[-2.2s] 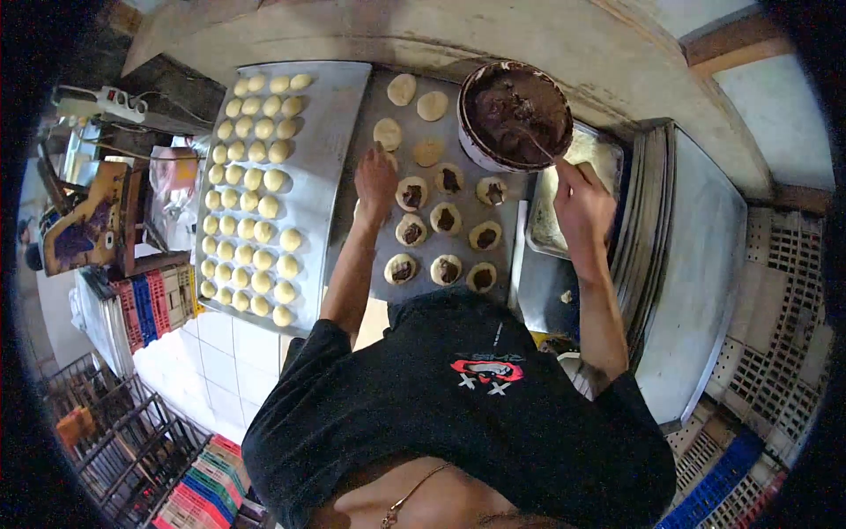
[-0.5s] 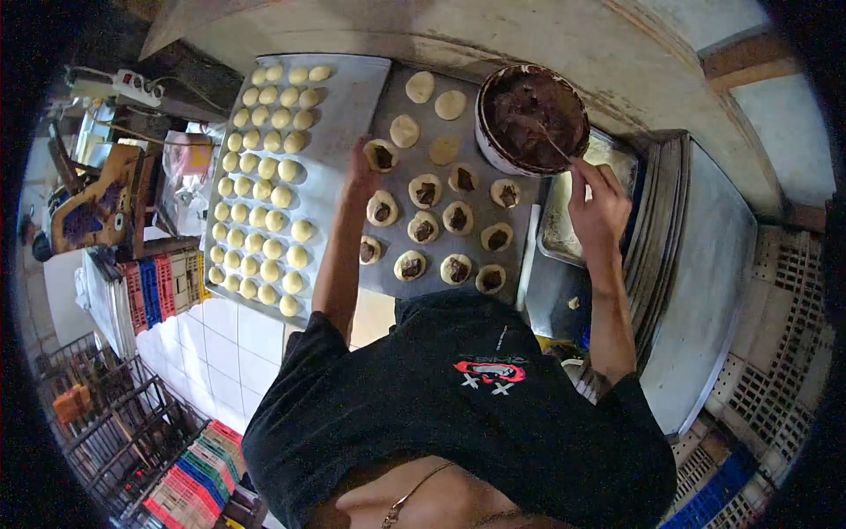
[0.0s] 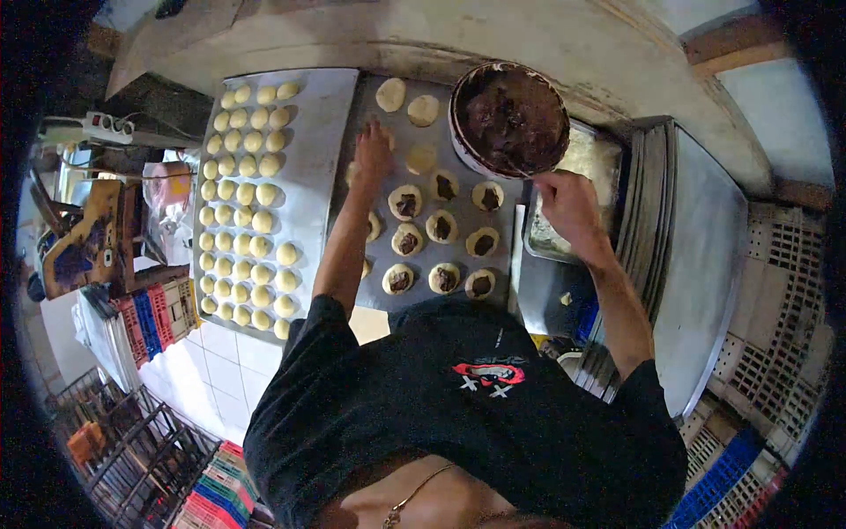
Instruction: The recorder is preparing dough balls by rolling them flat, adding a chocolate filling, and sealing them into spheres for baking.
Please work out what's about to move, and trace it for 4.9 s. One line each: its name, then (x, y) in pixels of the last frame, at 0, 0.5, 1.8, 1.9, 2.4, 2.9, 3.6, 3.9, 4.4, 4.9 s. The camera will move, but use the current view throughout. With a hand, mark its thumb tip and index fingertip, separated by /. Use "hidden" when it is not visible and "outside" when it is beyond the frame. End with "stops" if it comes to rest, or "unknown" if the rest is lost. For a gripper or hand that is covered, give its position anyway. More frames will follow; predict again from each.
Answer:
metal spoon: (524, 172) (495, 157) (539, 169) (518, 167) (510, 163) (493, 197) (486, 172) (490, 167) (522, 135) (509, 147)
round dough piece: (422, 159) (422, 159) (422, 159) (416, 160) (426, 161) (481, 212) (452, 175) (419, 158) (419, 146) (415, 157)
left hand: (388, 138)/(373, 113) (399, 161)/(385, 147) (413, 140)/(408, 120) (414, 155)/(407, 139) (427, 165)/(415, 148) (448, 190)/(493, 164) (422, 168)/(458, 142) (396, 164)/(417, 133) (406, 131)/(417, 132) (433, 102)/(424, 91)
right hand: (546, 187)/(539, 181) (524, 192)/(523, 181) (567, 197)/(557, 185) (544, 192)/(535, 181) (528, 179)/(528, 172) (537, 231)/(534, 216) (522, 205)/(517, 187) (538, 203)/(533, 185) (544, 170)/(543, 167) (533, 175)/(525, 155)

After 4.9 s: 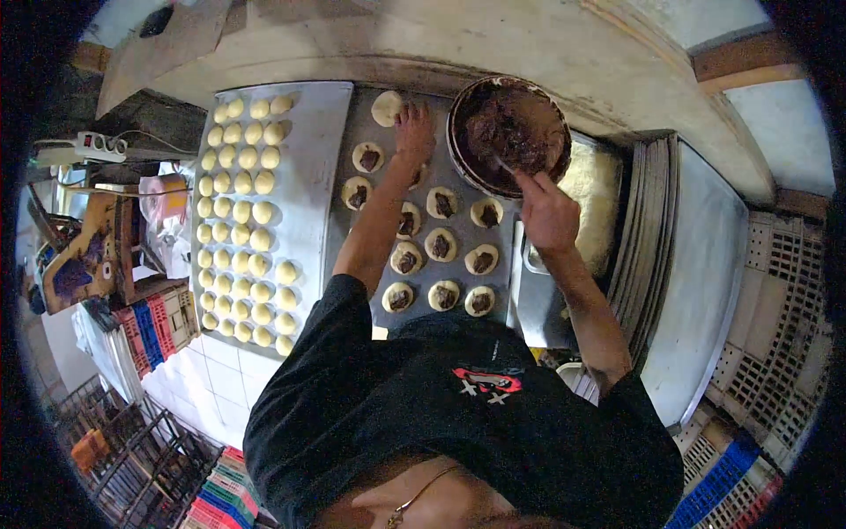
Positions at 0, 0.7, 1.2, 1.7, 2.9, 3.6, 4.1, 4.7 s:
metal spoon: (508, 167) (494, 177) (502, 177) (519, 155) (491, 228) (545, 145) (559, 161) (559, 161)
round dough piece: (418, 123) (419, 179) (408, 170) (418, 133) (432, 138) stops
round dough piece: (387, 108) (387, 108) (387, 108) (387, 108) (468, 247) (299, 265) (437, 374) (556, 355)
left hand: (429, 113)/(420, 102) (403, 168)/(425, 150) (369, 164)/(405, 128) (419, 133)/(418, 115) (410, 227)/(473, 203) (263, 269)/(275, 233) (401, 401)/(412, 287) (515, 334)/(556, 309)
right hand: (532, 196)/(523, 175) (521, 211)/(521, 198) (553, 217)/(544, 204) (545, 185)/(540, 166) (528, 260)/(529, 252) (582, 176)/(575, 159) (621, 195)/(634, 183) (559, 241)/(567, 240)

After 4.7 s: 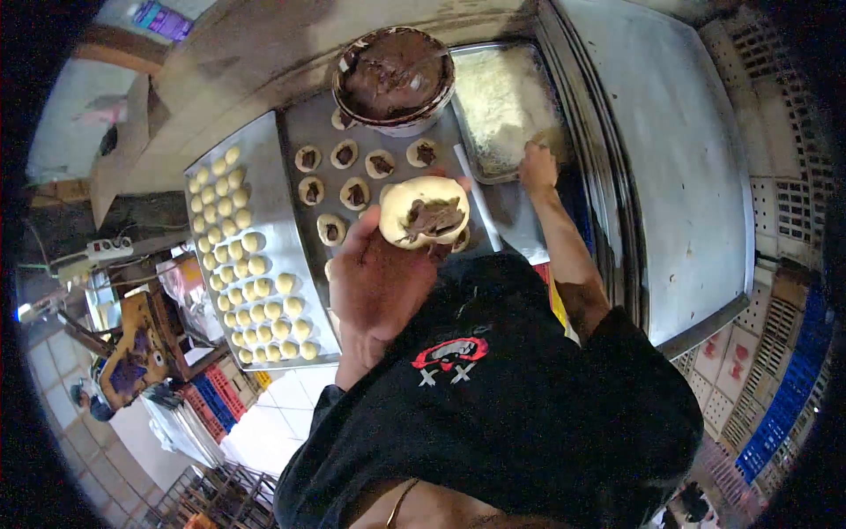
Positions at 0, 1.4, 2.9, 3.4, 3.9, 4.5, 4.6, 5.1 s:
round dough piece: (424, 213) (489, 121) (506, 104) (503, 109) (507, 116) (509, 134) (503, 135) (474, 198)
left hand: (372, 210)/(428, 176) (481, 109)/(493, 113) (495, 102)/(497, 95) (507, 127)/(506, 100) (508, 130)/(503, 105) (501, 140)/(508, 110) (495, 131)/(500, 100) (462, 163)/(491, 177)
right hand: (524, 154)/(531, 150) (505, 123)/(507, 110) (515, 125)/(526, 107) (513, 124)/(516, 117) (514, 129)/(516, 116) (519, 138)/(518, 123) (513, 143)/(509, 128) (489, 209)/(494, 199)

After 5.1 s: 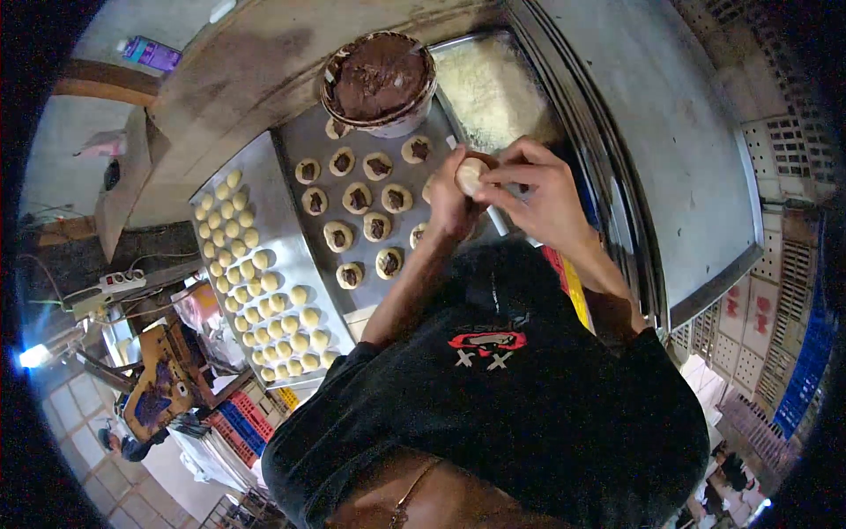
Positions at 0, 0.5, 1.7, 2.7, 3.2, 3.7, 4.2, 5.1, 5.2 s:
round dough piece: (472, 176) (486, 226) (697, 274) (697, 256) stops
round dough piece: (460, 226) (460, 226) (460, 226) (460, 226) (457, 194) (460, 127) (477, 113) (481, 93) (480, 92)
left hand: (456, 146)/(486, 156) (476, 182)/(509, 203) (642, 287)/(653, 245) (458, 216)/(465, 210) (441, 203)/(444, 172) (439, 118)/(458, 111) (471, 97)/(481, 98) (480, 89)/(481, 86) (478, 88)/(481, 83)
right hand: (487, 183)/(491, 172) (505, 238)/(501, 222) (683, 277)/(708, 264) (650, 206)/(657, 195) (524, 144)/(525, 137) (501, 127)/(501, 113) (483, 106)/(482, 95) (497, 97)/(504, 83) (496, 97)/(501, 81)

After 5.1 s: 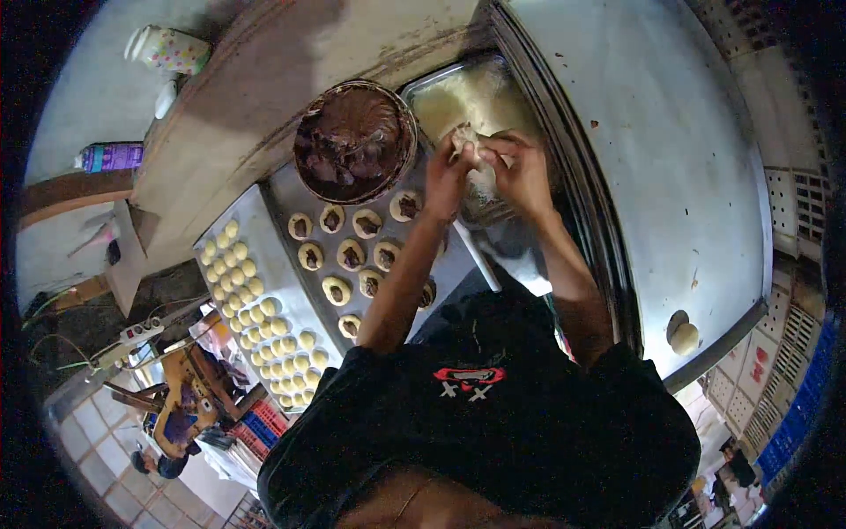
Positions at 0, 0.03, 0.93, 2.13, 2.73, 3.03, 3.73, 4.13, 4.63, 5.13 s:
round dough piece: (467, 145) (464, 146) (481, 153) (483, 208) (480, 271) (486, 286) (518, 337) (519, 341) (537, 346) (611, 362)
left hand: (464, 143)/(467, 134) (461, 144)/(466, 133) (465, 154)/(466, 133) (466, 208)/(476, 199) (463, 265)/(459, 229) (471, 256)/(499, 271) (520, 301)/(537, 320) (534, 306)/(534, 325) (548, 315)/(549, 331) (621, 349)/(622, 376)
right hand: (483, 155)/(490, 136) (481, 158)/(487, 135) (495, 167)/(501, 156) (492, 215)/(486, 204) (497, 276)/(497, 268) (493, 324)/(497, 316) (531, 371)/(529, 359) (540, 363)/(535, 357) (548, 379)/(548, 378) (631, 374)/(634, 353)

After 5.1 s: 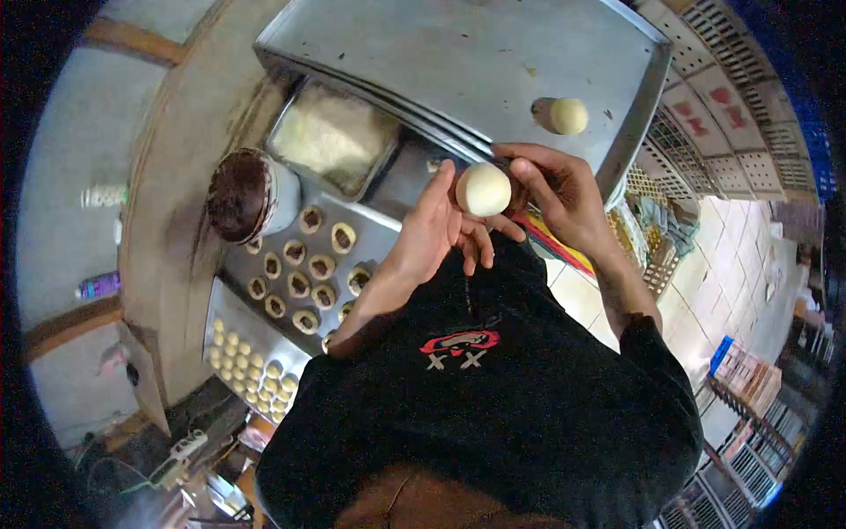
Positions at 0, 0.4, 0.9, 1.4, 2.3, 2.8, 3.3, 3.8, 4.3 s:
round dough piece: (484, 189) (602, 98) (612, 77) (597, 75) stops
round dough piece: (348, 312) (350, 315) (354, 318) (357, 322) (290, 248) (322, 176) (315, 164) (327, 160) (306, 151)
left hand: (442, 157)/(510, 193) (520, 188)/(516, 139) (349, 253)/(334, 240) (357, 302)/(348, 288) (289, 266)/(289, 233) (324, 180)/(330, 168) (316, 163)/(316, 155) (331, 159)/(337, 150) (303, 156)/(307, 147)
right hand: (508, 179)/(498, 162) (595, 109)/(609, 81) (615, 72)/(617, 59) (395, 134)/(391, 121) (357, 131)/(349, 124) (334, 156)/(330, 146) (337, 145)/(329, 138) (330, 162)/(326, 148) (321, 155)/(317, 140)

